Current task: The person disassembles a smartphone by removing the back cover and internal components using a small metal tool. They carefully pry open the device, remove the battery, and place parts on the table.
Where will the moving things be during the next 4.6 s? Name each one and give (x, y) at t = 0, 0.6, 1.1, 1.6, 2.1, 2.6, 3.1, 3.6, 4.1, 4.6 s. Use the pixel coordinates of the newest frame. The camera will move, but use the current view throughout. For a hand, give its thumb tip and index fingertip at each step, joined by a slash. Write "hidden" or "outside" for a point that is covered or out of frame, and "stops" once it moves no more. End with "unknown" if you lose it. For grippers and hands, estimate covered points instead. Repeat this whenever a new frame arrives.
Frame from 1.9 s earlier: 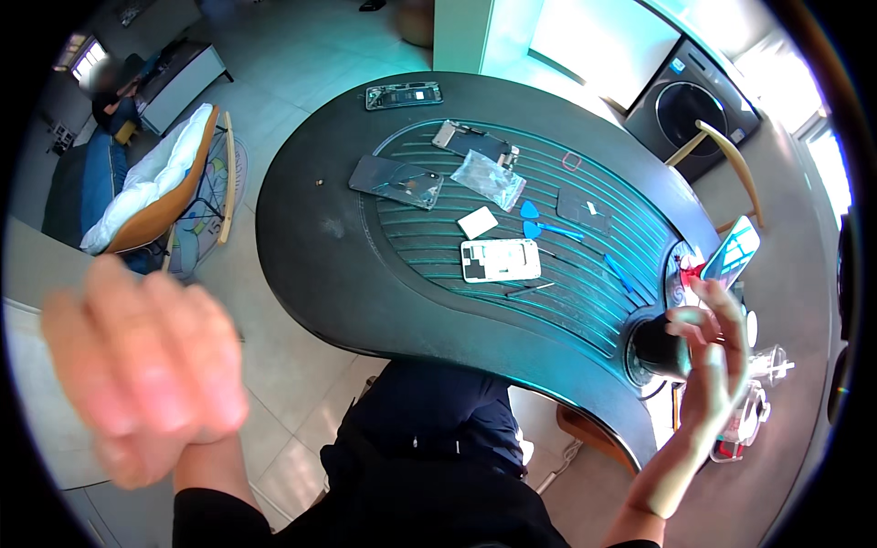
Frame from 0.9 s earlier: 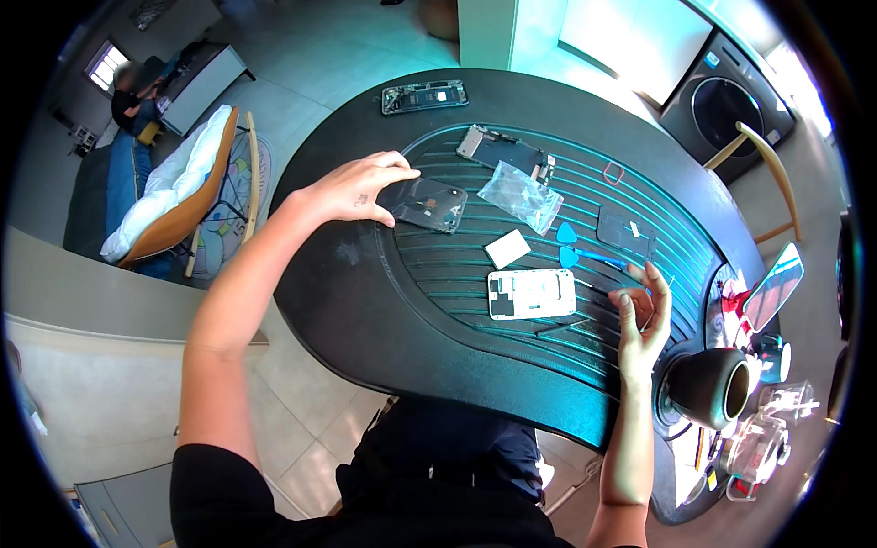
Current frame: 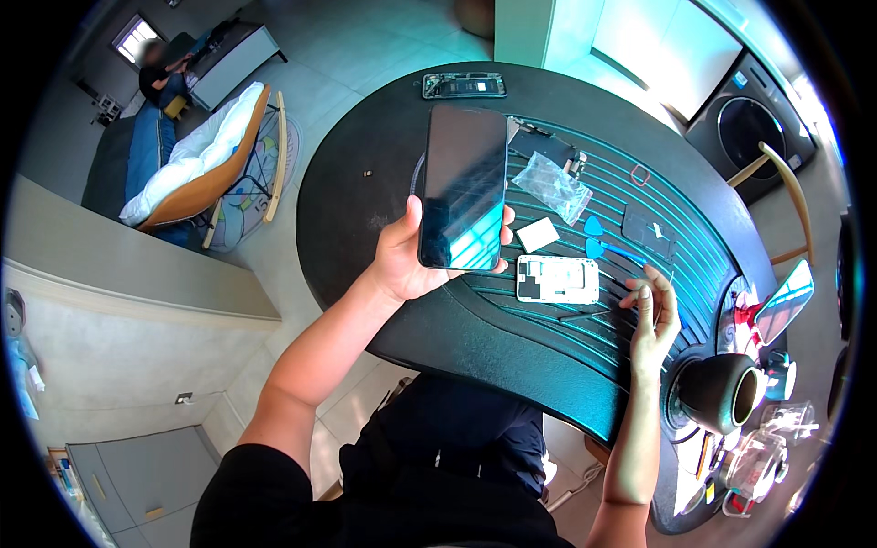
black iPhone with cracked back: (463, 189) (466, 205) (446, 222) (442, 223) (462, 226) (470, 224) (479, 207) (487, 206) stops
thin metal tool: (660, 298) (651, 292) (657, 295) (659, 286) (659, 283) (660, 282) (564, 266) (575, 269) stops
left hand: (407, 195)/(500, 187) (425, 244)/(506, 176) (389, 270)/(499, 181) (387, 262)/(504, 185) (426, 275)/(513, 194) (439, 268)/(517, 197) (477, 221)/(471, 183) (476, 255)/(470, 181) (475, 258)/(465, 181) (477, 264)/(462, 186)
right hand: (644, 287)/(647, 267) (628, 285)/(629, 267) (634, 288)/(635, 272) (635, 287)/(635, 271) (633, 288)/(634, 272) (635, 288)/(635, 271) (506, 269)/(527, 233) (517, 276)/(539, 237) (517, 280)/(539, 242) (514, 282)/(537, 244)

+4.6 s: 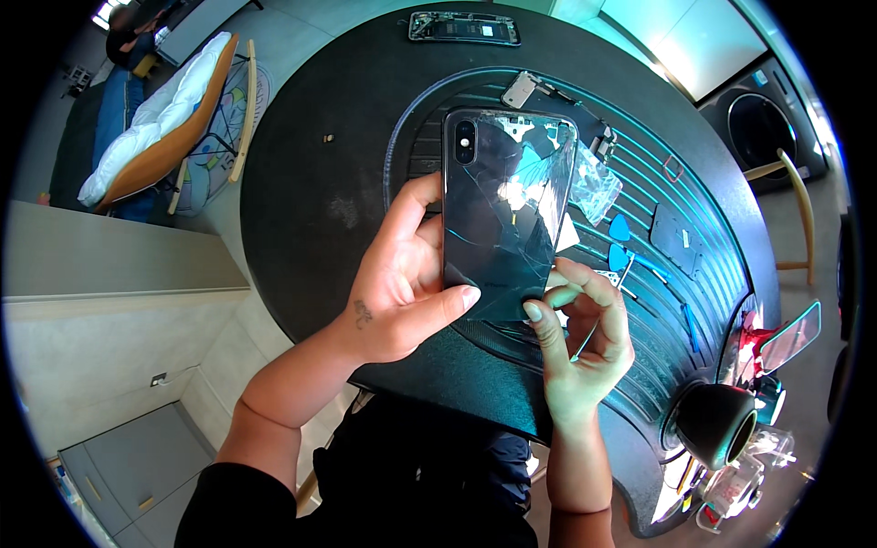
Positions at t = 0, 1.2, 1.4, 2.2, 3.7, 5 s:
black iPhone with cracked back: (506, 214) (498, 207) (506, 205) (502, 209) (487, 239) (487, 236)
thin metal tool: (603, 310) (566, 319) (569, 309) (560, 310) (604, 321) hidden
left hand: (478, 297)/(461, 170) (495, 298)/(466, 154) (498, 304)/(472, 155) (518, 345)/(467, 146) unknown
right hand: (523, 308)/(561, 264) (469, 332)/(554, 244) (478, 326)/(551, 241) (484, 346)/(533, 247) (534, 311)/(564, 266) unknown

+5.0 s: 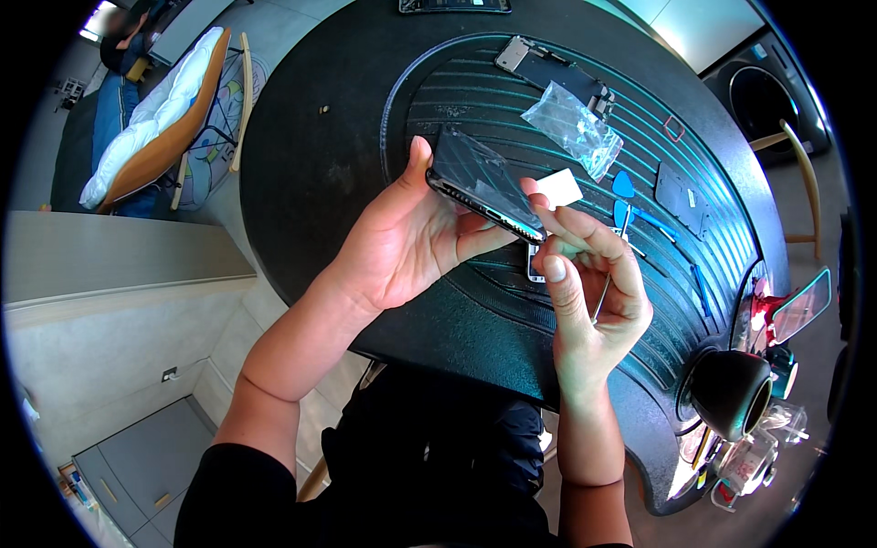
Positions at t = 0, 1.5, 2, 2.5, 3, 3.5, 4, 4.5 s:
black iPhone with cracked back: (485, 188) (513, 231) (506, 222) (515, 206) (523, 240) (454, 179) (465, 179) (472, 171)
thin metal tool: hidden (581, 253) (581, 259) (599, 258) (626, 243) (604, 246) (685, 273) (673, 270)
left hand: (410, 127)/(509, 156) (512, 270)/(486, 130) (518, 272)/(479, 122) (504, 249)/(486, 141) (494, 217)/(502, 183) (428, 144)/(437, 121) (462, 156)/(452, 131) (478, 152)/(458, 126)

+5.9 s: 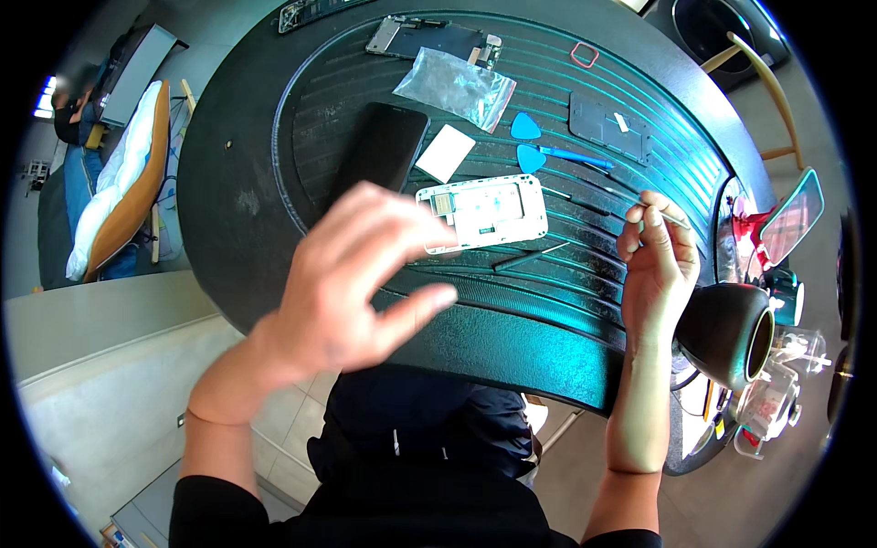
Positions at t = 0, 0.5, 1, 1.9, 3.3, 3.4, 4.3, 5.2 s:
thin metal tool: (655, 214) (617, 234) (619, 232) (562, 133) (557, 177) (558, 177) (552, 184) (545, 184)
tiny gold and black chip: (229, 142) (229, 142) (238, 140) (510, 138) (482, 215) (482, 215) (477, 217) hidden
left hand: (442, 294)/(449, 248) (385, 204)/(378, 157) (239, 145)/(234, 135) (487, 164)/(498, 136) (459, 240)/(474, 168) (459, 240)/(474, 168) unknown
right hand: (658, 210)/(647, 192) (658, 224)/(624, 224) (656, 218)/(626, 219) (525, 129)/(516, 137) (507, 216)/(493, 203) (507, 216)/(494, 204) (499, 220)/(498, 207) (500, 223)/(492, 210)

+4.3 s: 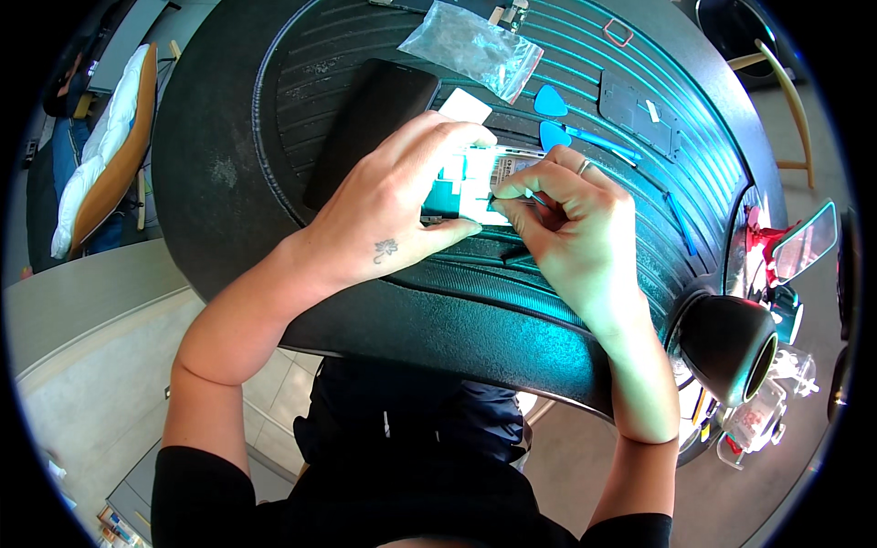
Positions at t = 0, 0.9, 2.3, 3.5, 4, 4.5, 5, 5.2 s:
white phone without back cover: hidden (479, 184) (507, 183) (503, 181) (501, 181) (500, 182) (495, 173) (491, 174)
thin metal tool: (580, 171) (571, 171) (563, 181) (558, 182) (553, 180) (552, 177) (618, 182) (571, 197)
right hand: (514, 206)/(514, 191) (515, 209)/(507, 194) (548, 181)/(548, 179) (541, 183)/(541, 181) (536, 180)/(538, 177) (526, 180)/(529, 179) (561, 189)/(552, 175) (518, 219)/(515, 191)

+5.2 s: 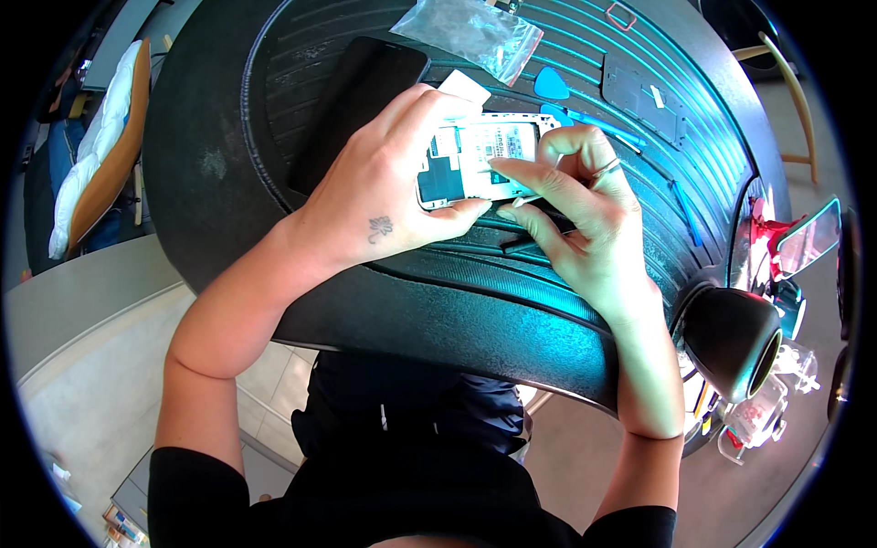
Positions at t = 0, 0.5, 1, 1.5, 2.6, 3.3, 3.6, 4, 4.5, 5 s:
white phone without back cover: (488, 159) (488, 156) (492, 161) (486, 171) (495, 183) (506, 193) (500, 187) (502, 201) (500, 195) (503, 192)
thin metal tool: (573, 184) (533, 225) (651, 159) (614, 159) (621, 167) (613, 194) (612, 183) (606, 195) (609, 189) hidden
left hand: (466, 198)/(476, 116) (466, 196)/(475, 115) (465, 199)/(480, 124) (467, 210)/(467, 138) (479, 228)/(474, 150) (478, 223)/(477, 164) (477, 223)/(474, 159) (479, 238)/(479, 170) stops
right hand: (517, 207)/(513, 177) (521, 216)/(509, 180) (679, 135)/(648, 131) (658, 163)/(641, 152) (659, 183)/(658, 162) (640, 202)/(633, 184) (624, 202)/(635, 173) (611, 202)/(619, 195) (617, 207)/(625, 186) (626, 201)/(630, 165)

